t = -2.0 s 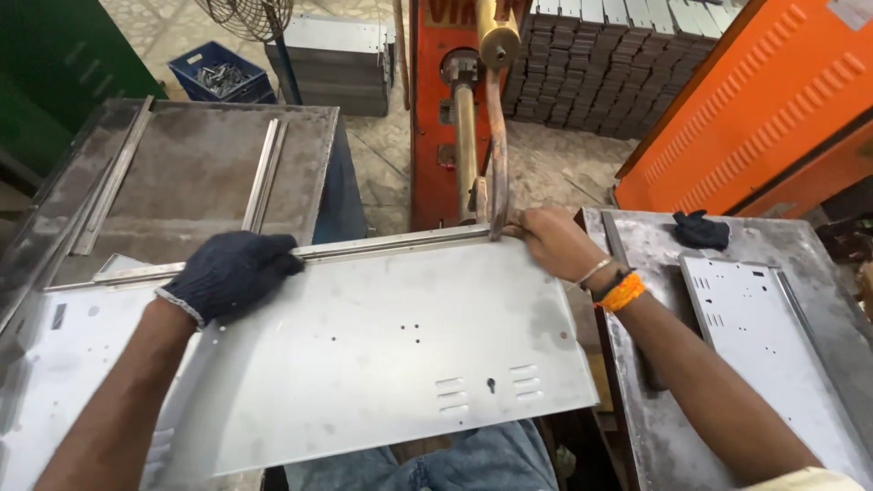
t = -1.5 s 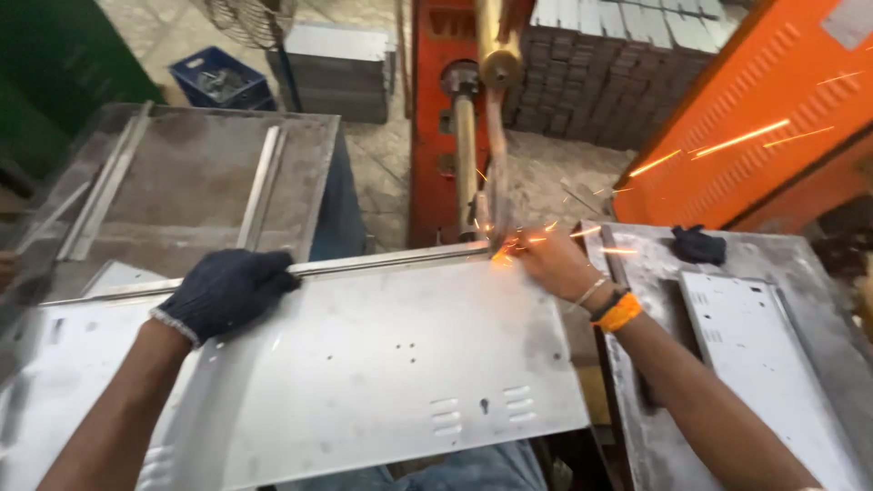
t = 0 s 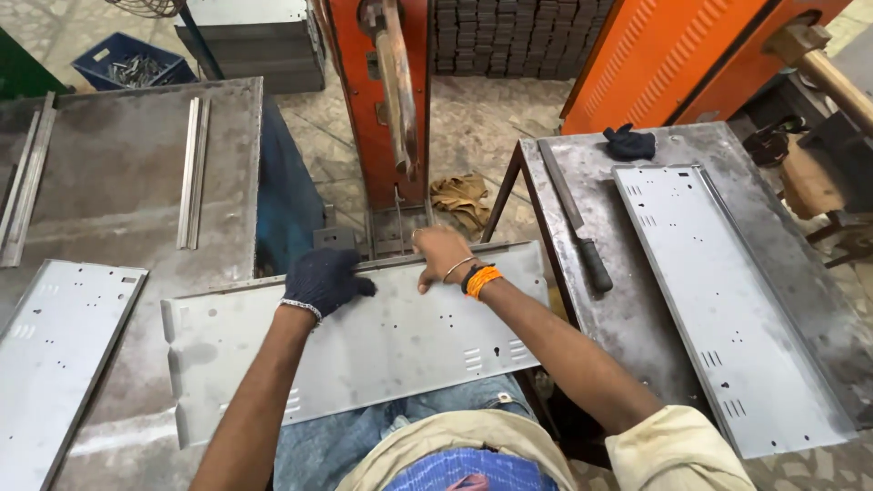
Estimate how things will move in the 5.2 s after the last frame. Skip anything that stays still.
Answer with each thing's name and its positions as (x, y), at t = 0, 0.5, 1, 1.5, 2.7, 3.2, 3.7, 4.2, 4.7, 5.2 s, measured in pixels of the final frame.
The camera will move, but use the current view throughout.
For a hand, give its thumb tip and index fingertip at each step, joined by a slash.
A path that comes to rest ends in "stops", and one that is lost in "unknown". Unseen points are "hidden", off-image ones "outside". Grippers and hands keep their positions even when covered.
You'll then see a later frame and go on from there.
grey sheet-metal panel with vents: (357, 341) (358, 350) (358, 343) (313, 354) (171, 381) stops
grey sheet-metal panel with vents: (730, 307) (730, 307) (730, 307) (730, 307) (730, 307) (730, 307) (730, 307) (719, 266) (620, 115) (536, 222)
long straight metal guide bar: (375, 263) (374, 272) (370, 268) (518, 263) (334, 265) (574, 269) (670, 285) (727, 247) (787, 96) (852, 161)
left hand: (373, 290)/(351, 274) (371, 299)/(352, 281) (371, 296)/(355, 276) (312, 284)/(303, 286) (236, 254)/(232, 245) (506, 248)/(506, 233) (610, 275)/(610, 264) (623, 257)/(625, 250) (569, 180)/(566, 172) (531, 263)/(539, 244)
right hand: (421, 290)/(422, 254) (421, 271)/(422, 256) (395, 270)/(406, 259) (535, 279)/(545, 278) (353, 277)/(365, 278) (573, 285)/(589, 280) (667, 292)/(683, 287) (738, 253)/(751, 252) (753, 173)/(739, 189) (778, 198)/(739, 164)

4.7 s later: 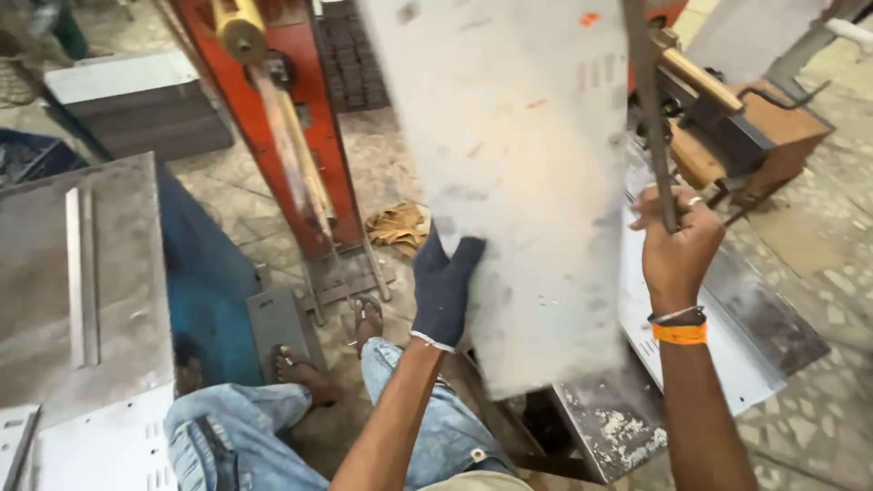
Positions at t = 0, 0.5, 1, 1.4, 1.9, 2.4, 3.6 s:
grey sheet-metal panel with vents: (511, 164) (459, 281) (335, 237) (310, 250) (331, 296) (283, 286) (289, 247)
long straight metal guide bar: (652, 123) (719, 171) (559, 149) (568, 173) (601, 237) (505, 186) (272, 161)
left hand: (478, 235)/(475, 225) (454, 344)/(456, 323) (343, 305)/(344, 280) (333, 317)/(338, 288) (200, 286)/(178, 262) (122, 352)/(148, 322) (83, 237)/(70, 212)
right hand: (642, 196)/(634, 211) (669, 212)/(629, 185) (555, 154)/(534, 152) (532, 193)/(520, 196) (572, 252)/(558, 272) (497, 190)/(505, 178) (311, 154)/(324, 153)

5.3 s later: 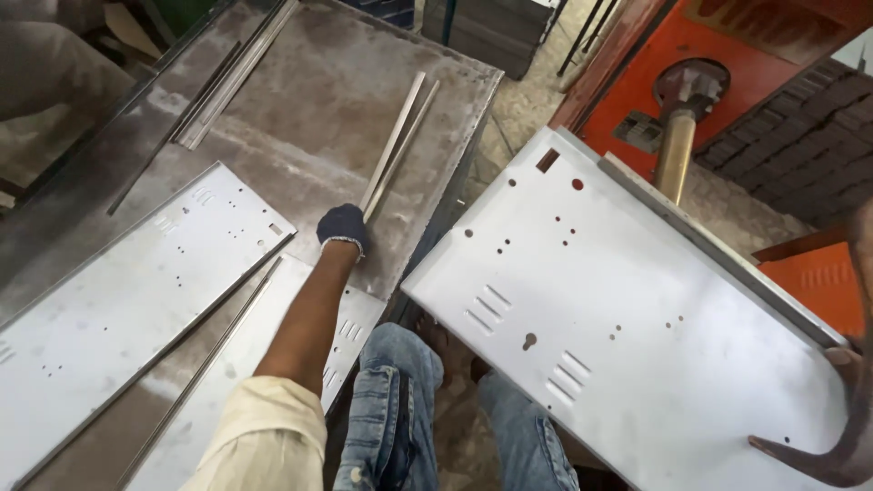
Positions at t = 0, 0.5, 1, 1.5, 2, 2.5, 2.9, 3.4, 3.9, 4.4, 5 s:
grey sheet-metal panel with vents: hidden hidden (655, 332) (679, 368) (677, 388) (718, 425) (714, 408) (714, 410) (701, 408) (706, 400) outside
long straight metal guide bar: hidden hidden (728, 252) (743, 278) (748, 290) (790, 322) (778, 313) (783, 316) (793, 316) (768, 299) (754, 419)
thin metal channel strip: (396, 143) (385, 146) (376, 177) (417, 164) (660, 348) (649, 264) (650, 256) (652, 259) (660, 260) (696, 271) (680, 370)
left hand: (358, 226)/(353, 218) (345, 212)/(333, 210) (348, 239)/(343, 243) (206, 254)/(230, 233) (479, 309)/(474, 301) (554, 257)/(547, 212) (523, 230)/(540, 213) (538, 222)/(555, 188) (553, 233)/(554, 219) (555, 220)/(568, 209) (502, 329)/(522, 314)

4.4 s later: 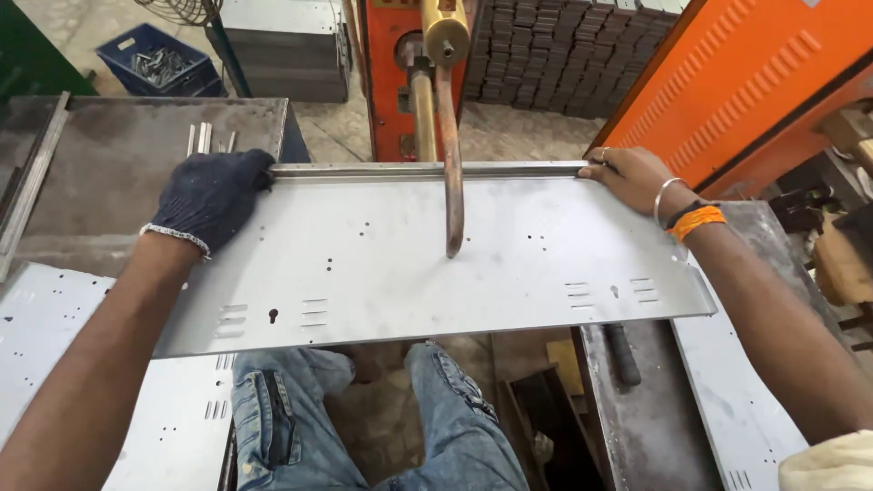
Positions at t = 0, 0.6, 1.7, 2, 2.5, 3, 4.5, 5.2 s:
grey sheet-metal panel with vents: (436, 252) (429, 342) (526, 344) (530, 360) (523, 350) (591, 352) (381, 344) (351, 365)
long straight metal guide bar: (430, 166) (428, 241) (518, 245) (520, 262) (520, 249) (580, 254) (380, 240) (349, 252)
thin metal channel strip: (416, 175) (417, 250) (504, 255) (502, 270) (499, 257) (560, 261) (351, 251) (356, 261)
left hand: (254, 176)/(266, 166) (228, 262)/(242, 246) (331, 257)/(339, 242) (330, 267)/(340, 256) (330, 261)/(341, 238) (415, 243)/(409, 234) (300, 263)/(283, 241) (336, 267)/(332, 258)
right hand: (583, 170)/(589, 162) (611, 251)/(622, 252) (691, 261)/(700, 252) (693, 269)/(699, 260) (588, 257)/(603, 253) (649, 263)/(663, 262) (500, 240)/(513, 241) (471, 249)/(497, 249)

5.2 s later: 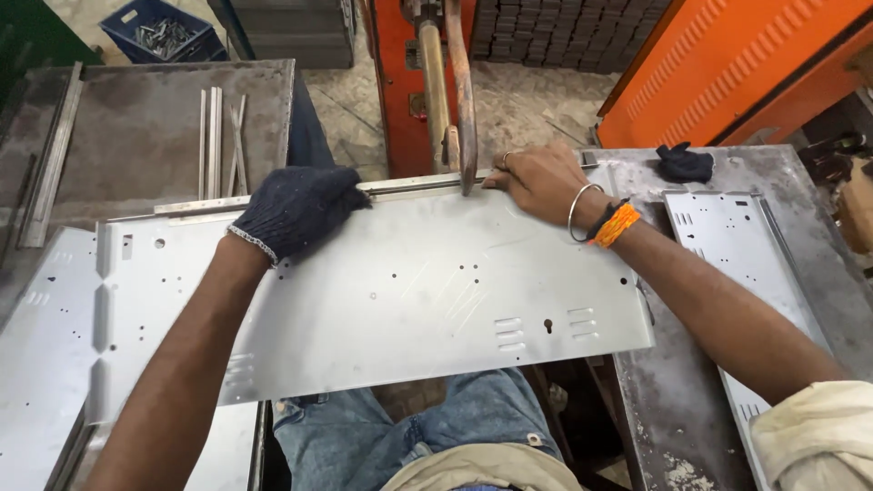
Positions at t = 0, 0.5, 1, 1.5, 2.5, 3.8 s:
grey sheet-metal panel with vents: (375, 293) (364, 296) (358, 306) (277, 328) (292, 396) (368, 395)
long straight metal guide bar: (368, 187) (368, 192) (366, 198) (287, 211) (299, 294) (383, 321)
thin metal channel strip: (375, 195) (372, 201) (364, 208) (284, 219) hidden hidden
left hand: (357, 201)/(351, 193) (353, 209)/(351, 197) (349, 203)/(340, 208) (263, 224)/(262, 217) (288, 306)/(285, 301) (378, 348)/(364, 322)
right hand: (486, 180)/(511, 182) (490, 186)/(515, 192) (485, 189)/(503, 188) (512, 181)/(502, 177) (504, 260)/(493, 238) (433, 327)/(435, 313)

